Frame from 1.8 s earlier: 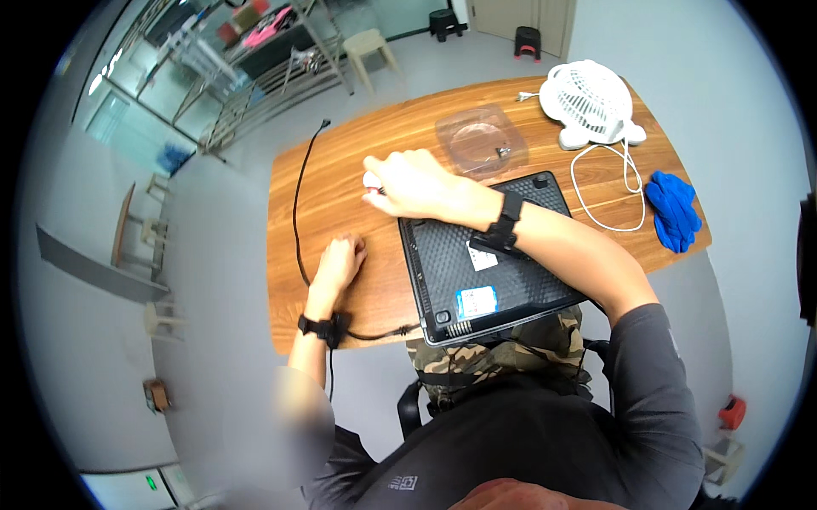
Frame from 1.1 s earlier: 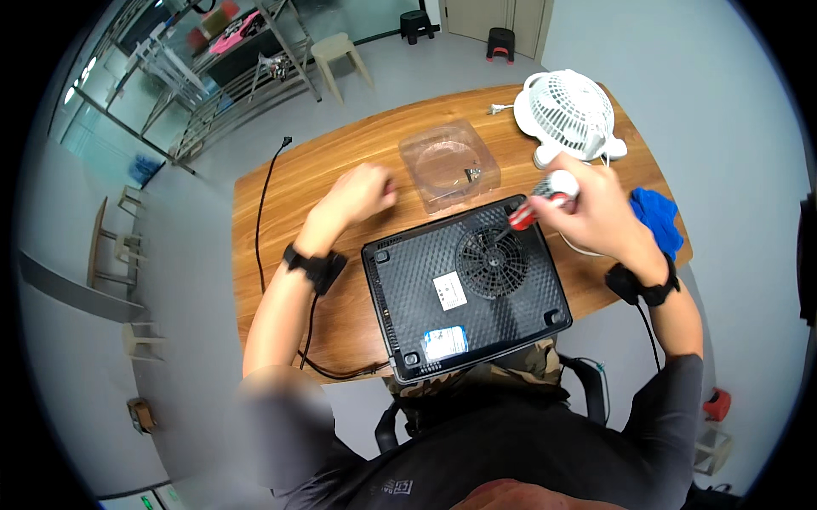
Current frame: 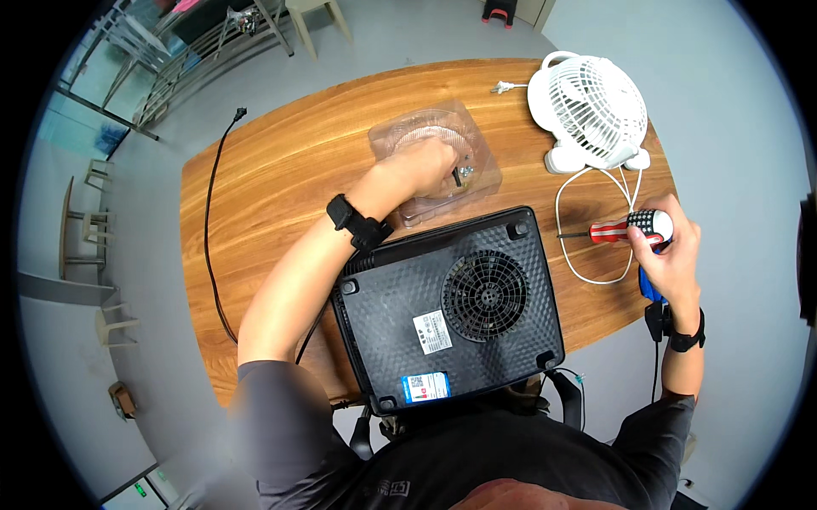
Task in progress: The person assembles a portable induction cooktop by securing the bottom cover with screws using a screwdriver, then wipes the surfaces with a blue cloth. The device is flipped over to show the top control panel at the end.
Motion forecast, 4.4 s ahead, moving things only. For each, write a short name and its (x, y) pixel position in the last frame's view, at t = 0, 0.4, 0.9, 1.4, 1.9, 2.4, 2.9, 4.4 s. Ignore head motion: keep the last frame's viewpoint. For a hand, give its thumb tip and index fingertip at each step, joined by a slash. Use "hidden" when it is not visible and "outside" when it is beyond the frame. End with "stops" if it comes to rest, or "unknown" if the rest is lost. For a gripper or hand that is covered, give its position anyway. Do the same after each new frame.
stars-and-stripes handled screwdriver: (619, 231) (618, 230) (611, 221) (613, 267) (427, 406) (392, 441) (382, 453) (355, 451)
small metal screw: hidden hidden (409, 190) (435, 261) (379, 358) (365, 379) (366, 385) hidden
left hand: (439, 181)/(440, 176) (440, 168)/(436, 166) (405, 194)/(405, 184) (428, 265)/(438, 247) (378, 365)/(374, 356) (366, 388)/(360, 378) (368, 394)/(363, 385) (378, 406)/(368, 391)
right hand: (630, 226)/(644, 217) (629, 226)/(644, 216) (617, 216)/(634, 202) (622, 266)/(644, 239) (442, 406)/(441, 388) (403, 443)/(397, 431) (381, 456)/(385, 441) (361, 461)/(357, 445)

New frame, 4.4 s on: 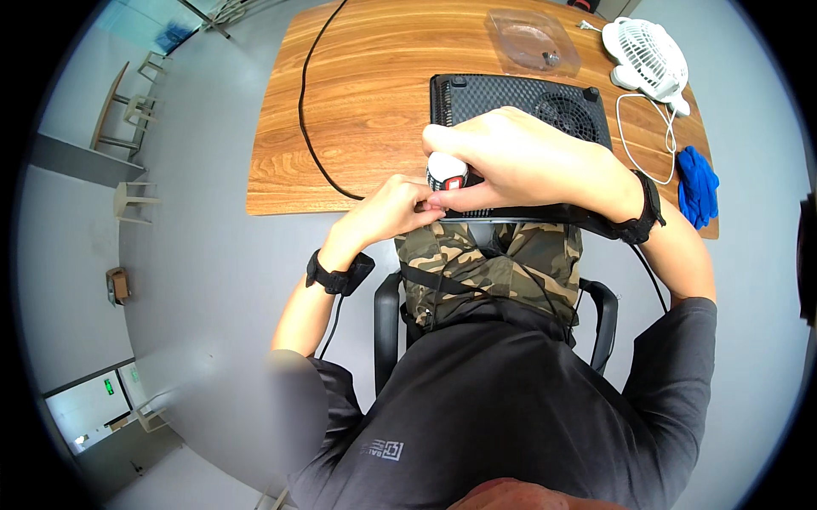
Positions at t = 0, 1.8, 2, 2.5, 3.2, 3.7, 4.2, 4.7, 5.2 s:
stars-and-stripes handled screwdriver: (446, 173) (447, 183) (448, 183) (451, 183) (455, 181) (453, 184) (451, 182) (461, 165) (538, 121)
right hand: (441, 200)/(455, 159) (441, 207)/(453, 167) (441, 206)/(452, 165) (445, 207)/(455, 166) (446, 204)/(459, 163) (445, 208)/(457, 166) (440, 206)/(462, 161) (446, 188)/(474, 144) (529, 134)/(562, 101)

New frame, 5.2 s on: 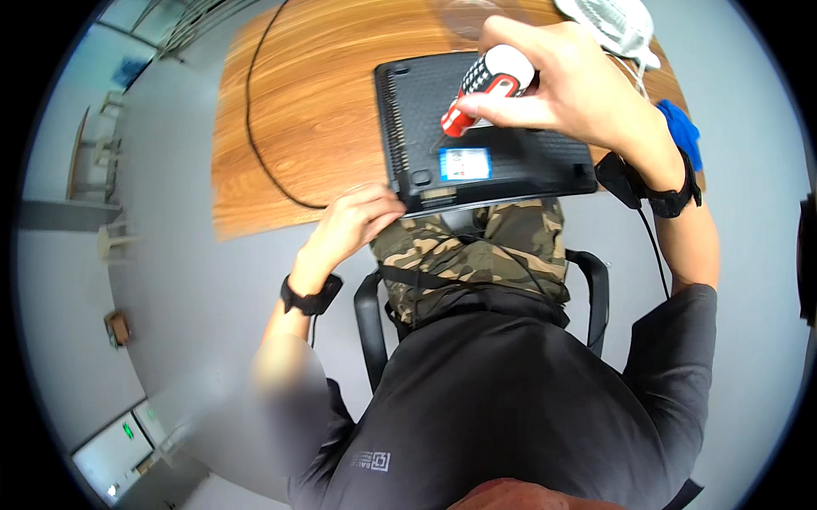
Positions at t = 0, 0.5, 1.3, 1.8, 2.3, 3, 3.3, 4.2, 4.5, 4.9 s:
stars-and-stripes handled screwdriver: (476, 96) (652, 118) (618, 106) (410, 168) (398, 169) (393, 172) (386, 168) (399, 168) (397, 165) (392, 166)
left hand: (398, 217)/(398, 209) (371, 220)/(372, 213) (372, 226)/(375, 217) (390, 208)/(396, 188) (404, 201)/(398, 178) (402, 206)/(395, 183) (408, 201)/(393, 184) (405, 195)/(397, 176) (405, 187)/(393, 160) (410, 190)/(395, 164)
right hand: (468, 111)/(501, 68) (651, 126)/(670, 116) (625, 117)/(638, 88) (415, 190)/(425, 142) (395, 190)/(402, 147) (388, 192)/(399, 152) (372, 191)/(397, 143) (407, 180)/(387, 146) (384, 190)/(397, 148) (401, 176)/(379, 153)

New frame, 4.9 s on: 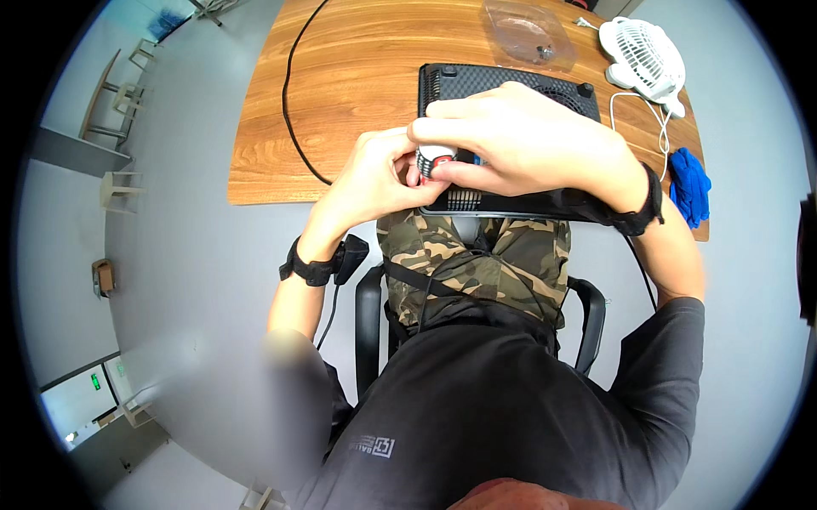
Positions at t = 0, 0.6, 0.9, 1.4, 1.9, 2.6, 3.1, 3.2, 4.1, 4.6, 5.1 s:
stars-and-stripes handled screwdriver: (434, 161) (424, 162) (415, 149) (420, 161) (419, 166) (425, 168) (419, 165) (426, 168) (416, 159) (420, 163) (427, 173)
left hand: (444, 188)/(434, 160) (435, 189)/(423, 174) (431, 179)/(420, 153) (441, 183)/(430, 157) (436, 182)/(423, 154) (446, 190)/(432, 156) (427, 190)/(428, 163) (425, 193)/(430, 167) (430, 182)/(425, 157) (428, 187)/(428, 161) (428, 186)/(422, 173)
right hand: (445, 171)/(429, 144) (427, 176)/(425, 144) (409, 164)/(427, 138) (413, 173)/(427, 142) (409, 182)/(422, 149) (414, 180)/(433, 160) (433, 182)/(416, 151) (429, 184)/(414, 155) (413, 169)/(436, 150) (421, 176)/(427, 155) (430, 184)/(427, 157)

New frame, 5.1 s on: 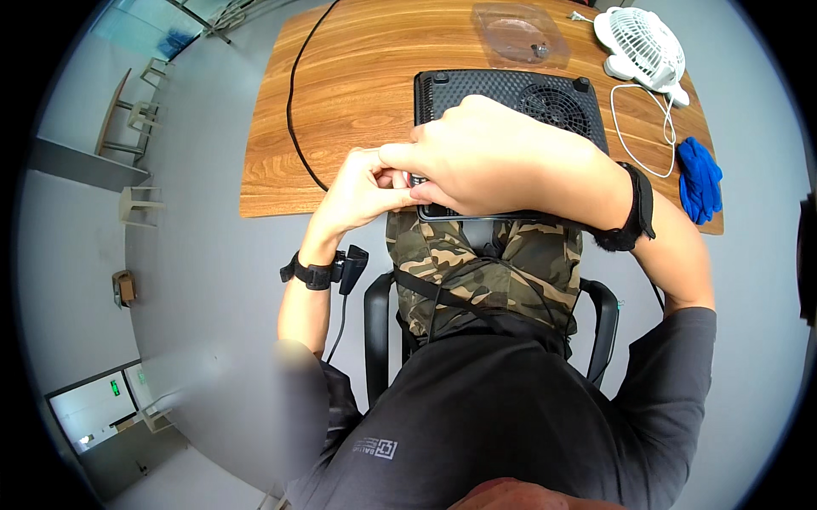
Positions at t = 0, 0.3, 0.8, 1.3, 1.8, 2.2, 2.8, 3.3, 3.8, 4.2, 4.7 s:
stars-and-stripes handled screwdriver: (416, 180) (413, 176) (415, 184) (417, 185) (441, 165) (577, 136) (656, 163) (645, 152) (653, 156) stops
left hand: (421, 193)/(415, 181) (425, 188)/(418, 168) (418, 208)/(417, 185) (435, 198)/(418, 182) (440, 185)/(427, 165) (513, 161)/(515, 114) (435, 185)/(438, 159) (441, 211)/(447, 172) (472, 231)/(493, 174) (461, 215)/(503, 170) (459, 238)/(507, 184)
right hand: (415, 190)/(411, 164) (410, 184)/(424, 162) (412, 197)/(414, 169) (415, 197)/(424, 168) (447, 171)/(442, 141) (590, 162)/(596, 125) (654, 184)/(666, 174) (640, 175)/(654, 163) (641, 171)/(666, 151) (579, 227)/(592, 172) (595, 247)/(599, 203)

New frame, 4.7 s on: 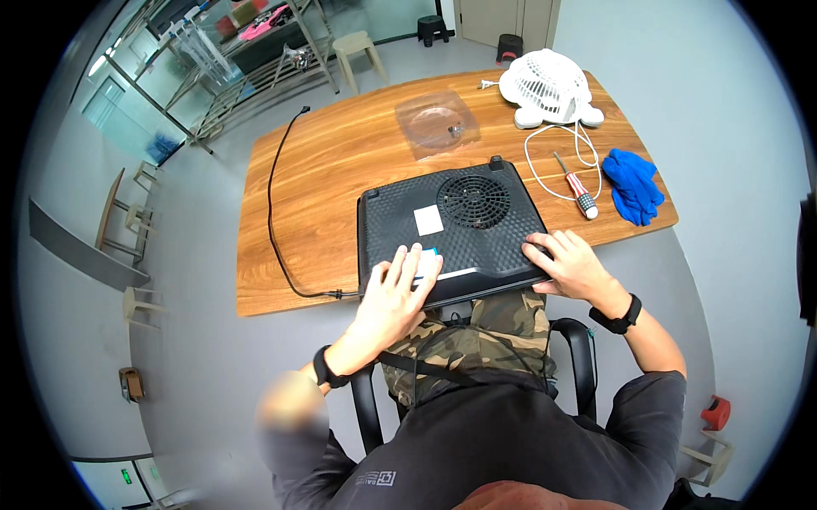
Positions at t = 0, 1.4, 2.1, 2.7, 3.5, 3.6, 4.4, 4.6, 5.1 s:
blue cloth: (633, 186) (633, 186) (628, 185) (473, 172) (454, 224) (453, 219) (458, 177) (472, 179) (494, 222)
left hand: (415, 312)/(438, 258) (345, 275)/(372, 226) (394, 302)/(422, 287) (402, 301)/(431, 286) (413, 303)/(439, 287) stops
right hand: (539, 288)/(526, 249) (570, 258)/(546, 201) (633, 179)/(643, 162) (461, 194)/(447, 160) (433, 272)/(414, 243) (430, 260)/(412, 232) (461, 205)/(441, 176) (482, 212)/(460, 183) (497, 266)/(473, 244)

